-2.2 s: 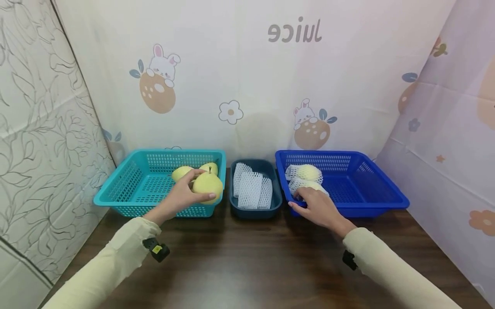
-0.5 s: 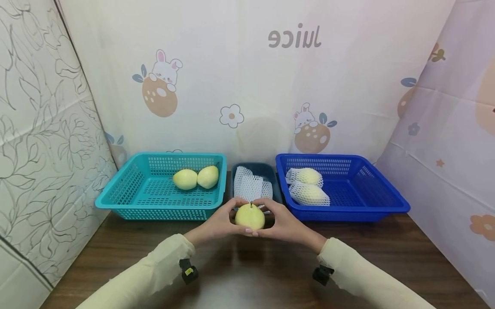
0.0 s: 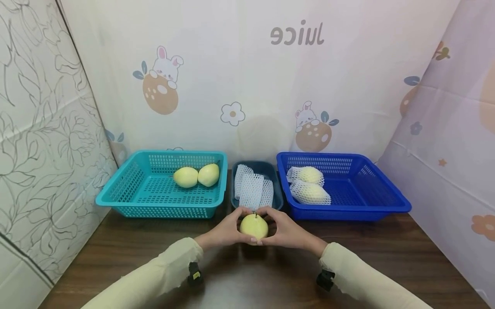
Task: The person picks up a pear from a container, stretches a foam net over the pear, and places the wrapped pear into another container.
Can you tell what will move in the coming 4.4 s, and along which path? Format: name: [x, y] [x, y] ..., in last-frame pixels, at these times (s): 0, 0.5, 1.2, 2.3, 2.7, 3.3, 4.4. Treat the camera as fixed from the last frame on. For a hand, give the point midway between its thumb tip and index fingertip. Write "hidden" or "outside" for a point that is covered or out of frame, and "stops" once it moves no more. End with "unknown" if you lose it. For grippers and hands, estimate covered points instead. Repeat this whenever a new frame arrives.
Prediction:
white foam net: [251, 191] [251, 191] [251, 191] [251, 191] [250, 192] [250, 193] [260, 181]
right hand: [263, 229] [263, 235] [265, 232] [256, 168] [256, 172] [254, 178] [262, 170]

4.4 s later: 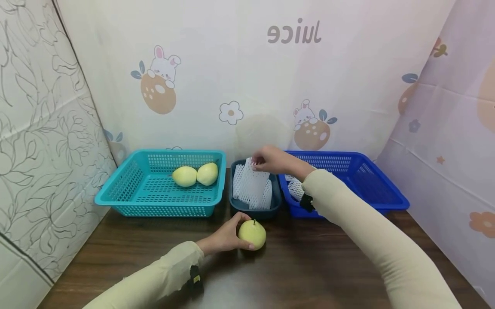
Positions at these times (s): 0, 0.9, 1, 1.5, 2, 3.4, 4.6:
white foam net: [253, 182] [267, 205] [267, 205] [267, 202] [256, 203] [248, 191] [252, 194]
left hand: [259, 234] [260, 234] [260, 234] [253, 218] [257, 209] [255, 198] [254, 197]
right hand: [260, 169] [277, 192] [278, 193] [282, 190] [274, 194] [278, 182] [268, 196]

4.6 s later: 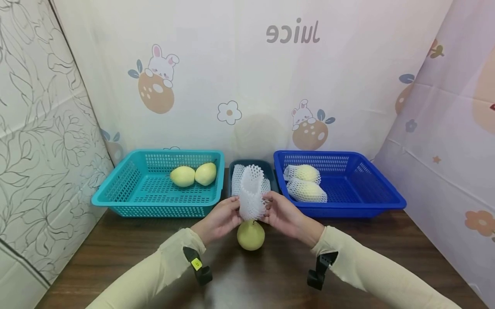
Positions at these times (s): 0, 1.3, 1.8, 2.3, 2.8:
white foam net: [251, 194] [251, 219] [251, 229] [251, 232] [251, 233]
left hand: [253, 197] [249, 211] [246, 220] [244, 225] [245, 225]
right hand: [267, 196] [265, 211] [265, 223] [267, 228] [269, 229]

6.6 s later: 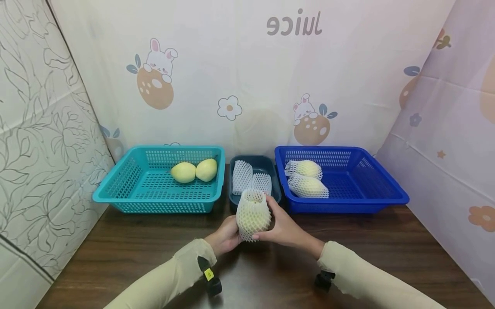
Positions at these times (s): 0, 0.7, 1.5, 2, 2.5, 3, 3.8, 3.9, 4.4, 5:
yellow pear: [254, 219] [253, 218] [274, 182] [308, 149] [323, 140] [334, 146] [332, 162] [333, 164] [334, 168] [334, 173]
white foam net: [253, 215] [252, 215] [273, 179] [307, 146] [321, 138] [332, 144] [328, 161] [330, 163] [330, 167] [331, 172]
right hand: [263, 214] [258, 216] [281, 179] [313, 148] [329, 137] [344, 148] [344, 164] [344, 166] unknown

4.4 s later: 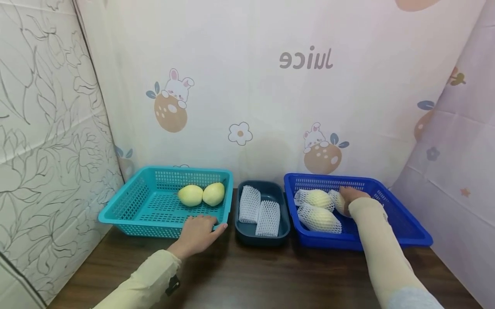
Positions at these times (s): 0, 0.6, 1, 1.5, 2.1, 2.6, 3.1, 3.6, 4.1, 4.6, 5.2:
white foam net: [342, 196] [343, 201] [350, 202] stops
left hand: [228, 227] [228, 226] [228, 226] [228, 225] [228, 226] [227, 226] [225, 221] [216, 189] [202, 178] [190, 182] [193, 183]

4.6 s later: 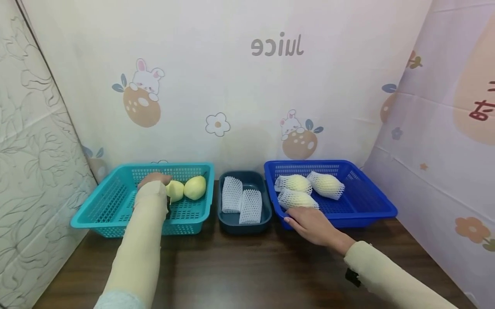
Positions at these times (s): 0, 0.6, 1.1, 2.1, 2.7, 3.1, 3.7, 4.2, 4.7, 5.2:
yellow pear: [173, 191] [176, 189] [175, 188] [167, 175] [174, 166] [195, 176] [228, 201] [238, 212] [243, 225] [243, 240]
left hand: [169, 178] [173, 180] [176, 184] [172, 172] [183, 165] [203, 176] [237, 200] [249, 211] [254, 225] [254, 240]
right hand: [293, 220] [292, 220] [292, 220] [293, 219] [294, 217] [289, 207] [255, 203] [246, 209] [251, 223] [250, 239]

